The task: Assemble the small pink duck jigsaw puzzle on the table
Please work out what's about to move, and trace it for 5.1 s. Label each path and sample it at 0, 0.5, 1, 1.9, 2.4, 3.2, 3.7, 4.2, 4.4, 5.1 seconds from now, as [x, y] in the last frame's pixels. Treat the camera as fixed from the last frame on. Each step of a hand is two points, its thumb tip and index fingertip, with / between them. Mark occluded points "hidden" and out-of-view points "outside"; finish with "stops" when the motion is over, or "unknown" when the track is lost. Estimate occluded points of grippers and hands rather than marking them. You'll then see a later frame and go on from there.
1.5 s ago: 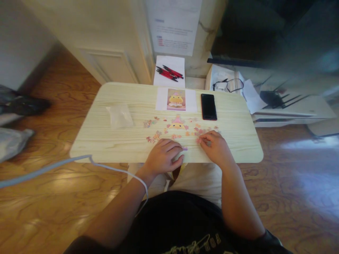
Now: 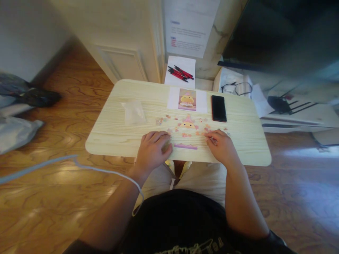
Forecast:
pale pink puzzle piece: hidden hidden hidden [226, 134] [227, 135] [220, 135] [186, 137] [188, 141] stops
left hand: [170, 145]/[171, 137] [186, 150]/[189, 145] [189, 151]/[191, 140] [190, 150]/[191, 135] [189, 150]/[192, 135] [188, 147]/[188, 136] [181, 145]/[183, 138] [183, 148]/[189, 142] [184, 148]/[189, 143] [180, 146]/[183, 143]
right hand: [209, 139]/[204, 136] [217, 140]/[214, 138] [222, 137]/[217, 135] [229, 137]/[225, 133] [228, 137]/[226, 133] [221, 135]/[220, 135] [188, 137]/[187, 138] [223, 133]/[220, 131] [221, 135]/[219, 132] [219, 136]/[217, 134]

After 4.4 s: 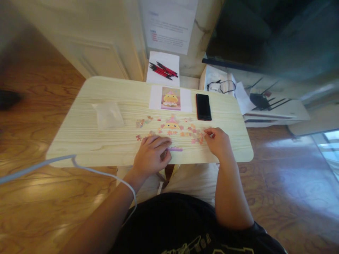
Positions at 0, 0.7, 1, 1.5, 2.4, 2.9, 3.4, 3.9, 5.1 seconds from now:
pink and white puzzle piece: [204, 132] [201, 135] [201, 136] [203, 136] [183, 136] [174, 140] [174, 140] hidden hidden
left hand: [168, 152]/[174, 146] [163, 149]/[167, 147] [164, 149]/[168, 145] [165, 150]/[171, 145] [166, 149]/[170, 144] [168, 155]/[174, 150] [169, 161]/[178, 155] [172, 158]/[179, 148] [173, 157]/[177, 143]
right hand: [207, 135]/[204, 132] [204, 136]/[203, 134] [204, 137]/[203, 136] [205, 137]/[204, 135] [186, 138]/[186, 139] [177, 139]/[176, 141] [197, 139]/[192, 136] [200, 140]/[197, 138] [197, 128]/[196, 127]

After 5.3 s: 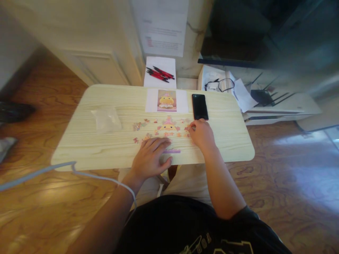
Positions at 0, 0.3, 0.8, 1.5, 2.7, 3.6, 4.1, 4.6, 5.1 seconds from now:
yellow and pink puzzle piece: [187, 128] [186, 129] [176, 136] [172, 134] [181, 132] [171, 133] stops
left hand: [169, 158]/[172, 144] [170, 157]/[171, 142] [169, 154]/[169, 140] [167, 149]/[164, 135] [167, 149]/[165, 134] [167, 149]/[166, 136] [167, 153]/[168, 138] [168, 152]/[169, 138] [156, 153]/[159, 136]
right hand: [190, 127]/[190, 128] [191, 127]/[189, 127] [179, 138]/[177, 137] [175, 133]/[174, 132] [185, 132]/[184, 131] [174, 135]/[172, 134] [185, 136]/[182, 134] [178, 139]/[171, 136] [180, 141]/[175, 136]

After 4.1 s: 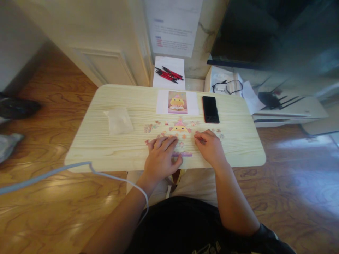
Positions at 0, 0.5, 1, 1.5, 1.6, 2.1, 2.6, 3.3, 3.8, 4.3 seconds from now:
left hand: [180, 155]/[181, 141] [181, 155]/[181, 140] [169, 156]/[172, 139] [169, 157]/[176, 141] [170, 156]/[175, 140] [172, 153]/[175, 140] [179, 155]/[181, 141] [180, 155]/[180, 140] [180, 156]/[180, 141] [176, 156]/[175, 155]
right hand: [197, 139]/[193, 137] [190, 142]/[183, 139] [193, 144]/[187, 138] [190, 149]/[189, 139] [190, 151]/[189, 140] [189, 152]/[190, 141] [186, 151]/[182, 143] [183, 151]/[182, 141] [184, 151]/[183, 143] [185, 141]/[181, 135]

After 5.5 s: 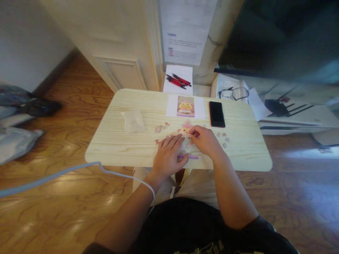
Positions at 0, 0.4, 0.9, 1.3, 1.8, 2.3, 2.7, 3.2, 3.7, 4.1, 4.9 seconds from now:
pink patterned puzzle piece: hidden hidden hidden hidden [216, 147] [217, 148] [220, 146] [200, 141] hidden hidden hidden
right hand: [191, 135]/[190, 135] [192, 138]/[189, 137] [199, 139]/[195, 136] [230, 142]/[225, 135] [218, 148]/[218, 145] [218, 149]/[220, 147] [221, 147]/[221, 147] [204, 144]/[201, 142] [202, 127]/[197, 125] [204, 132]/[200, 130] [212, 137]/[209, 136]

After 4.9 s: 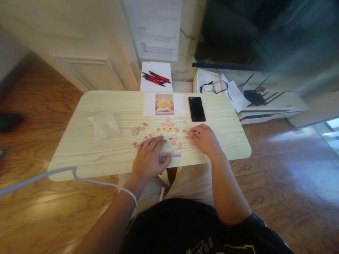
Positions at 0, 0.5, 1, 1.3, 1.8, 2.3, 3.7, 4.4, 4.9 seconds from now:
beige puzzle piece: hidden hidden hidden hidden [207, 134] [207, 133] [187, 134] [184, 128] [173, 119]
left hand: [168, 155]/[168, 142] [168, 155]/[167, 142] [169, 155]/[168, 141] [173, 156]/[174, 142] [197, 159]/[196, 143] [198, 161]/[196, 145] [164, 153]/[163, 140] [174, 148]/[172, 134] [176, 153]/[173, 136]
right hand: [193, 133]/[190, 133] [193, 133]/[191, 131] [192, 146]/[190, 144] [206, 140]/[203, 133] [213, 141]/[207, 136] [209, 135]/[207, 133] [191, 137]/[187, 135] [187, 129]/[184, 129] [177, 121]/[173, 120]

